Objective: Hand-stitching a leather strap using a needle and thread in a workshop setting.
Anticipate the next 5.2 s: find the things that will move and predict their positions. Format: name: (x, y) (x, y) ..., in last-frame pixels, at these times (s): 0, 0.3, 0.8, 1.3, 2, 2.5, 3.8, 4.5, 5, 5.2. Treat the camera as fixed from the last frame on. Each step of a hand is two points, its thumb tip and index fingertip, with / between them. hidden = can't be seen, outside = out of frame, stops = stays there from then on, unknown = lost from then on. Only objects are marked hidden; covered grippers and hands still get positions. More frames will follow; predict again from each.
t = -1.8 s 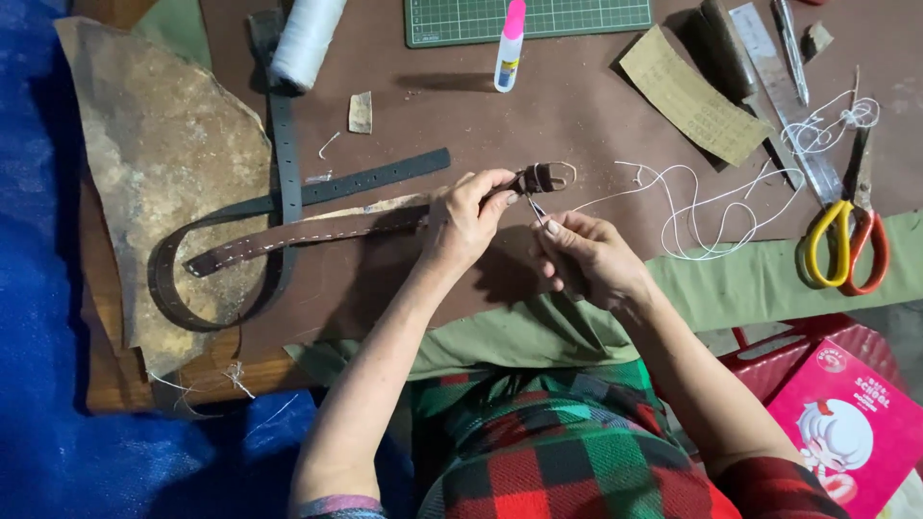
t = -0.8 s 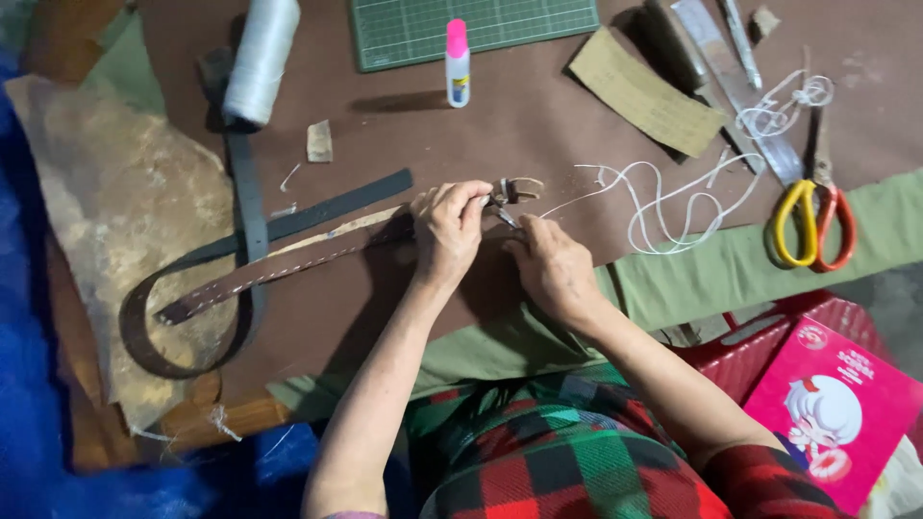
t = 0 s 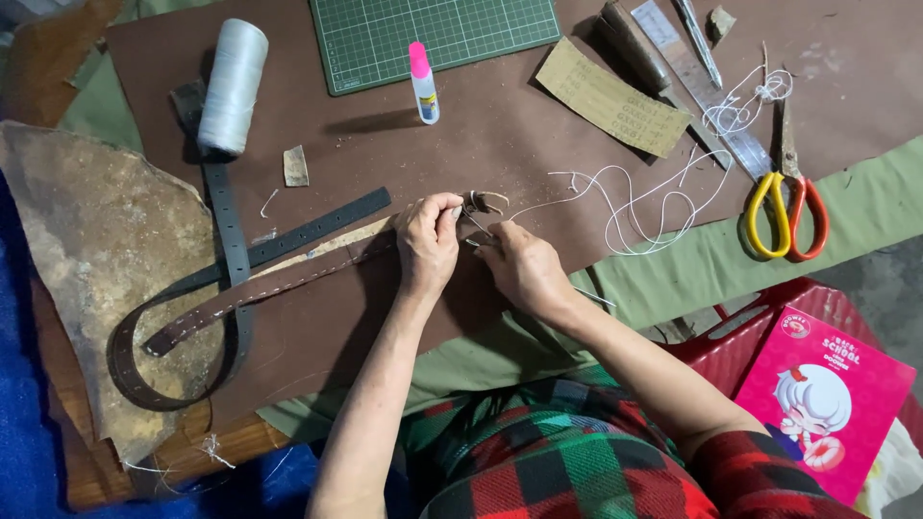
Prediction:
wooden-handled awl: (495, 242) (496, 245) (526, 246) (515, 236) (506, 236) (503, 235) (514, 234) stops
left hand: (457, 207)/(461, 205) (457, 208)/(460, 206) (457, 212)/(455, 196) (456, 207)/(458, 197) (458, 206)/(459, 204) (452, 211)/(457, 206) (460, 210)/(460, 200) (453, 210)/(440, 194) (460, 204)/(443, 194) (464, 207)/(453, 199)
right hand: (481, 255)/(491, 232) (488, 248)/(486, 238) (514, 221)/(499, 224) (513, 230)/(507, 233) (501, 234)/(506, 235) (500, 235)/(502, 238) (510, 251)/(503, 217) (498, 254)/(505, 222) (507, 250)/(509, 229) (518, 235)/(510, 235)

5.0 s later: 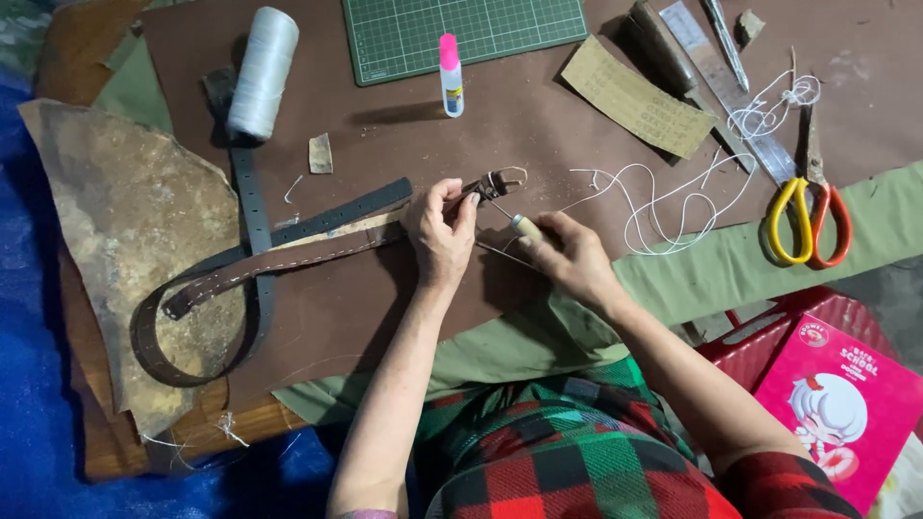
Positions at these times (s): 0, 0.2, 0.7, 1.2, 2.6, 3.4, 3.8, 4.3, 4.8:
left hand: (478, 197)/(462, 186) (482, 200)/(472, 191) (476, 197)/(474, 193) (475, 199)/(478, 200) (483, 196)/(474, 193) (493, 205)/(489, 204) (488, 205)/(487, 202) (485, 202)/(480, 199) (484, 201)/(478, 197)
right hand: (523, 244)/(526, 223) (535, 229)/(527, 230) (519, 246)/(520, 214) (540, 244)/(521, 217) (542, 233)/(533, 235) (544, 230)/(540, 228) (531, 246)/(523, 226) (524, 253)/(522, 223) (551, 220)/(537, 232)

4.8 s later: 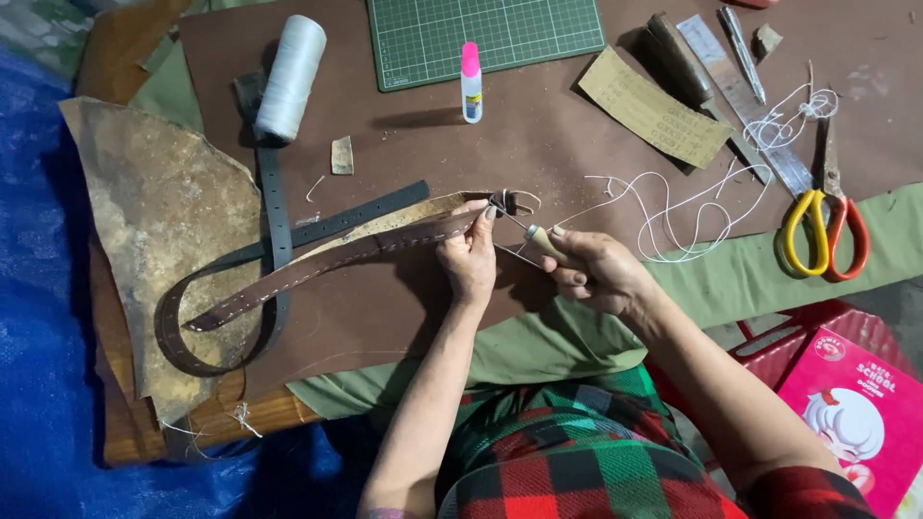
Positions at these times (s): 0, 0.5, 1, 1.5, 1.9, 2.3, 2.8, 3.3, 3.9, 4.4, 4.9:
wooden-handled awl: (545, 242) (544, 231) (545, 234) (543, 239) (542, 232) (530, 253) (527, 254) (530, 258) (541, 239) (541, 248) (528, 242)
right hand: (559, 229)/(545, 240) (556, 252)/(532, 228) (542, 242)/(545, 234) (545, 236)/(545, 238) (541, 235)/(541, 235) (518, 267)/(527, 237) (511, 269)/(523, 237) (528, 256)/(523, 243) (549, 250)/(525, 238) (540, 267)/(530, 238) (526, 266)/(513, 238)

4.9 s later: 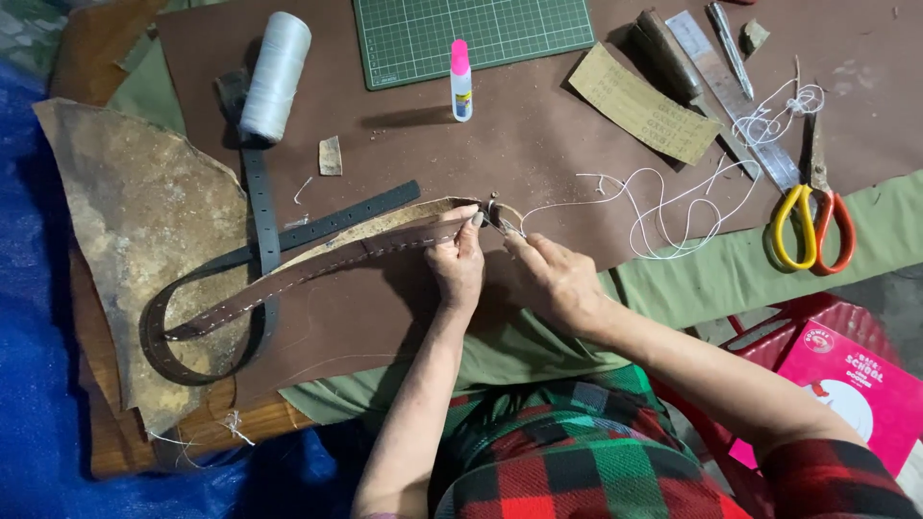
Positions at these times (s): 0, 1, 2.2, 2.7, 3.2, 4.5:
wooden-handled awl: (518, 241) (527, 244) (519, 276) stops
length of white thread: (662, 209) (662, 209) (639, 191) (636, 193) (636, 190) (622, 202)
right hand: (516, 265)/(503, 237) (525, 263)/(514, 236) (641, 187)/(639, 183) (637, 202)/(641, 194) (641, 177)/(637, 177) (489, 170)/(483, 162)

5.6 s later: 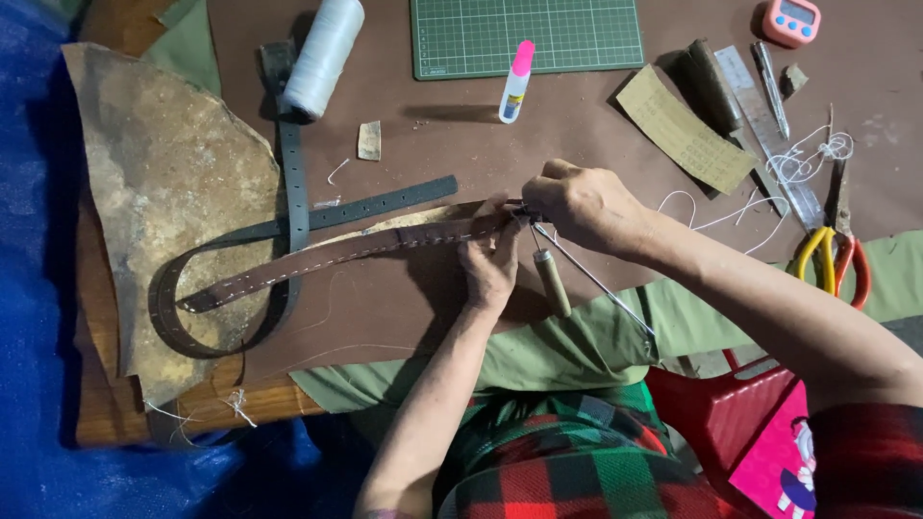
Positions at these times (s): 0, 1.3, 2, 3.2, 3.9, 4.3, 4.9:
length of white thread: (685, 213) (685, 213) (687, 213) (680, 254) (671, 204) (679, 204) (681, 206)
left hand: (524, 218)/(508, 198) (523, 219)/(508, 208) (526, 222)/(519, 220) (537, 229)/(534, 229) (529, 223)/(532, 226) stops
right hand: (538, 201)/(532, 204) (543, 197)/(539, 201) (542, 200)/(538, 204) (533, 200)/(532, 200) (544, 222)/(543, 222) (561, 225)/(556, 220) (572, 228)/(569, 222)

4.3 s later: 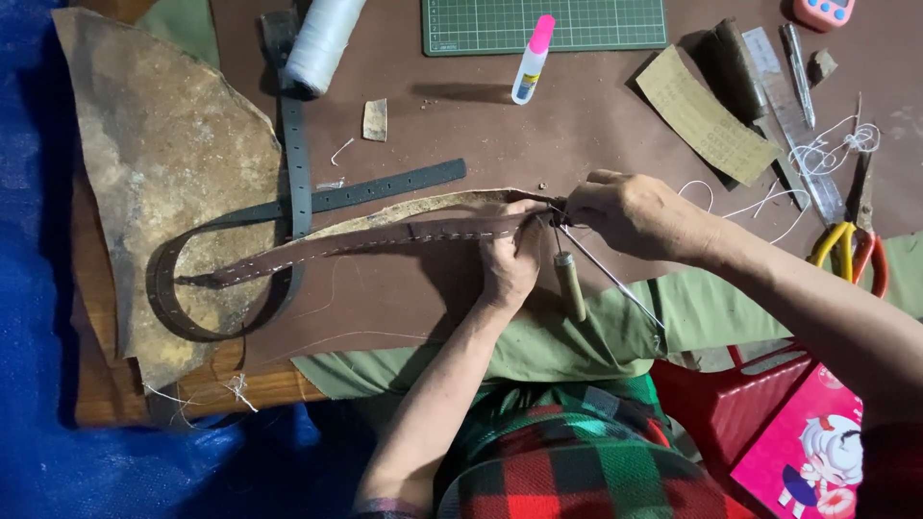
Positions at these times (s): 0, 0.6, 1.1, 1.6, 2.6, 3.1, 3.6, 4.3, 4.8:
length of white thread: (702, 199) (703, 201) (694, 247) (706, 198) (702, 200) (690, 245) (691, 244) (681, 228) (691, 244)
right hand: (574, 217)/(569, 211) (585, 220)/(582, 214) (587, 194)/(588, 188) (569, 214)/(541, 181) (561, 203)/(563, 203) (565, 204)/(563, 198) (559, 195)/(564, 203) (550, 200)/(563, 210) (556, 205)/(545, 201)

